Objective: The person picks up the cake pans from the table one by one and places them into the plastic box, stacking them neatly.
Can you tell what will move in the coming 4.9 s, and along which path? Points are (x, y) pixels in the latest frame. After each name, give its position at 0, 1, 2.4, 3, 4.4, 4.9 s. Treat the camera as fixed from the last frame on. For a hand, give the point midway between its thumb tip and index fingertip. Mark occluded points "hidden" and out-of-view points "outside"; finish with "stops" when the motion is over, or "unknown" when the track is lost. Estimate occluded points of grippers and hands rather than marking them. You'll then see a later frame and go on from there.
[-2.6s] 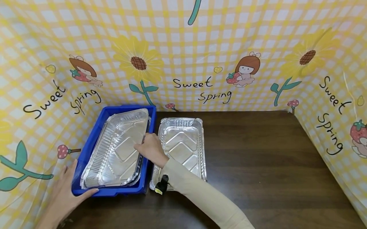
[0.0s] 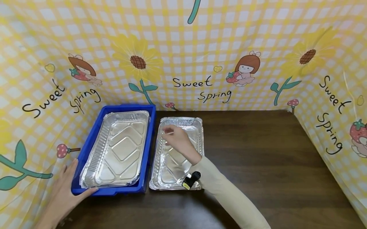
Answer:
right hand: (157, 132) (182, 135) (199, 140) (198, 143) stops

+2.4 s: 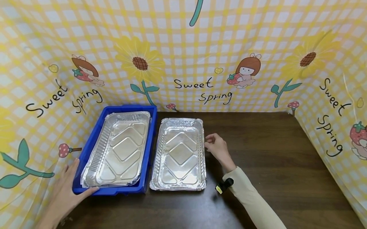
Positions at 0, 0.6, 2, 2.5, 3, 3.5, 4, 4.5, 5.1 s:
rectangular aluminum foil cake pan: (180, 153) (180, 153) (179, 153) (179, 153) (181, 150) (181, 145) (176, 139) (162, 137) (140, 140)
right hand: (200, 141) (199, 144) (196, 145) (196, 145) (199, 142) (200, 137) (196, 129) (182, 124) (160, 123)

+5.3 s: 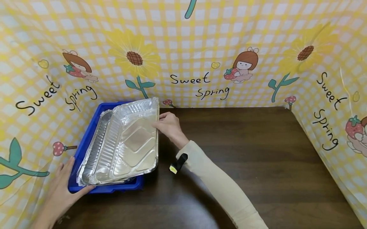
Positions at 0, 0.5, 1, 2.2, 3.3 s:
rectangular aluminum foil cake pan: (127, 141) (118, 142) (113, 143) stops
right hand: (150, 122) (141, 122) (135, 125) (131, 131) (132, 127)

